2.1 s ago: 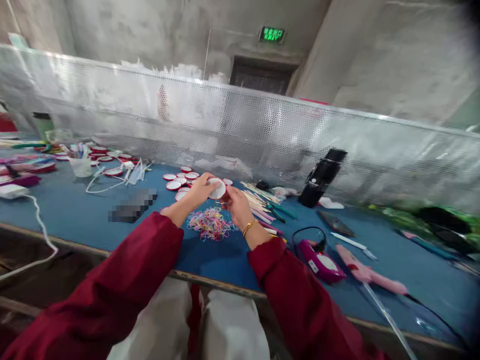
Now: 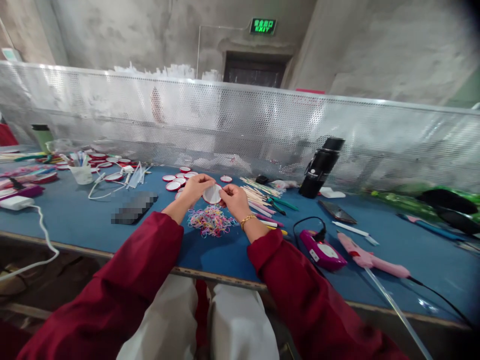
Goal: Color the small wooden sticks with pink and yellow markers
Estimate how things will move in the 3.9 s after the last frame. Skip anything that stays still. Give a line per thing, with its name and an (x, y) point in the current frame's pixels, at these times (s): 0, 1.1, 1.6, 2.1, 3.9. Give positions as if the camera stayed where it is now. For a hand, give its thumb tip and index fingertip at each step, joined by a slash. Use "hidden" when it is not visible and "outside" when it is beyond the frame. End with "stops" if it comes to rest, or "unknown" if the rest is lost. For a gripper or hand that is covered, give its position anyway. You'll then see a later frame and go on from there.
white round disc with red rim: (213, 194) (224, 184) (223, 186) (224, 185) (195, 170)
left hand: (216, 183)/(214, 184) (227, 197)/(224, 175) (223, 196)/(224, 181) (224, 194)/(223, 180) (194, 178)/(199, 175)
right hand: (220, 191)/(221, 195) (232, 185)/(234, 189) (231, 186)/(232, 190) unknown

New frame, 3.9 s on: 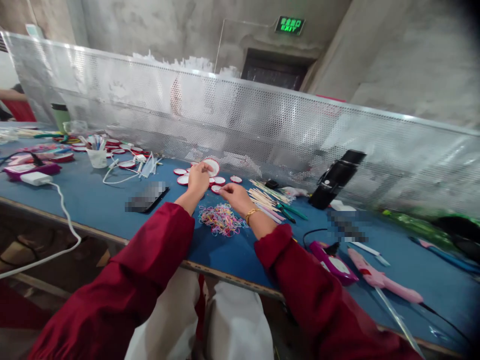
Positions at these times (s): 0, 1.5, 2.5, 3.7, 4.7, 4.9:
white round disc with red rim: (211, 167) (234, 183) (234, 191) (235, 194) (231, 188) (231, 190)
right hand: (218, 190)/(219, 194) (241, 187)/(236, 173) (227, 204)/(236, 181) (226, 208)/(236, 182) (243, 183)/(239, 187) (240, 185)/(238, 190)

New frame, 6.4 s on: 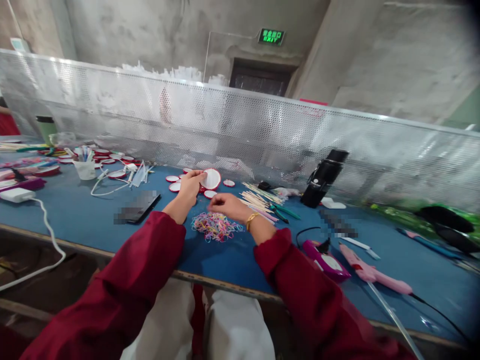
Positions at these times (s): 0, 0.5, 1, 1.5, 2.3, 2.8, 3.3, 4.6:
white round disc with red rim: (210, 179) (228, 205) (230, 208) (230, 210) (232, 211) (226, 203) (228, 208) (227, 200)
left hand: (209, 173)/(204, 175) (232, 199)/(229, 197) (232, 200)/(232, 198) (234, 203)/(235, 200) (236, 203)/(236, 200) (228, 195)/(226, 194) (233, 200)/(232, 198) (229, 192)/(228, 190)
right hand: (208, 208)/(210, 208) (231, 193)/(231, 194) (231, 194)/(232, 195) (235, 191)/(240, 196) (233, 192)/(239, 195) (233, 195)/(235, 196) (233, 191)/(235, 194) (244, 184)/(243, 173)

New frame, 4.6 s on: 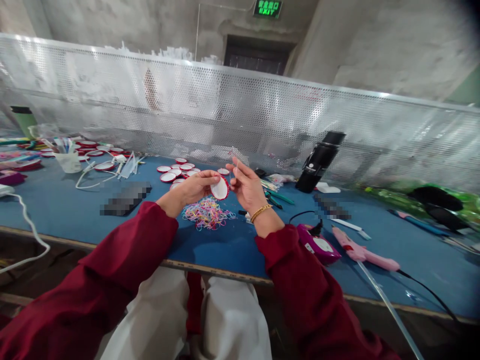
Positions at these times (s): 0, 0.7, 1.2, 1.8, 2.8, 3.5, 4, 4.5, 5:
white round disc with red rim: (219, 187) (220, 184) (220, 186) (219, 176) (218, 180) (215, 184) (215, 184) (213, 189) (213, 191)
right hand: (235, 170)/(235, 158) (211, 196)/(218, 169) (211, 198)/(218, 174) (213, 191)/(223, 172) (230, 175)/(226, 180) (222, 180)/(221, 184) (223, 182)/(223, 184) (219, 185)/(220, 187) (219, 186)/(218, 188)

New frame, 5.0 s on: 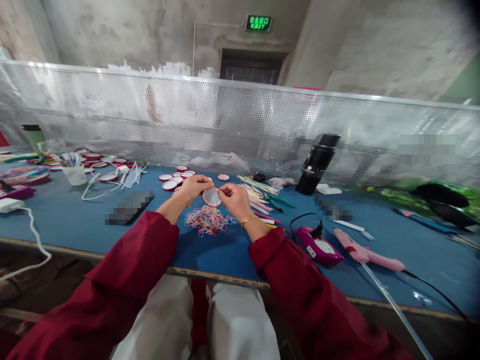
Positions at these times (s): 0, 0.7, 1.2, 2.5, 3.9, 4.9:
white round disc with red rim: (212, 197) (215, 191) (213, 193) (213, 193) (218, 188) (221, 188)
left hand: (215, 185)/(212, 186) (214, 179)/(217, 179) (215, 181)/(215, 182) (214, 182)/(214, 181) (215, 184)/(216, 179) (217, 197)/(224, 183)
right hand: (218, 192)/(218, 194) (222, 188)/(224, 191) (220, 189)/(221, 192) (221, 189)/(222, 191) (226, 185)/(227, 188) (228, 186)/(229, 189)

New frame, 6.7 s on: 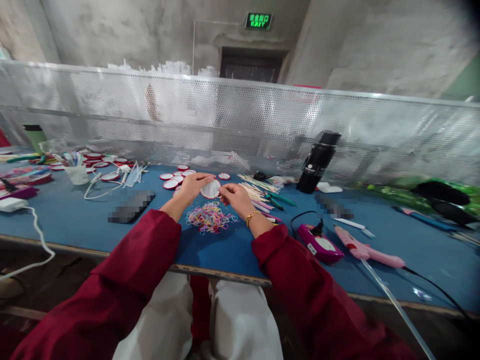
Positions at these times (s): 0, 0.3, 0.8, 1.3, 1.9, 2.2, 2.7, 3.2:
white round disc with red rim: (211, 188) (211, 187) (215, 186) (203, 174) stops
pile of colorful rubber bands: (209, 218) (209, 218) (209, 218) (209, 218) (202, 218) (199, 214) stops
left hand: (214, 178)/(217, 177) (212, 173)/(215, 173) (217, 181)/(217, 180) (201, 166)/(201, 170) (195, 163)/(196, 167) stops
right hand: (219, 188)/(219, 192) (220, 187)/(220, 191) (223, 185)/(222, 186) (223, 187)/(224, 188) (199, 193)/(201, 194) (196, 227)/(212, 199) (200, 199)/(201, 191) (238, 215)/(238, 218)

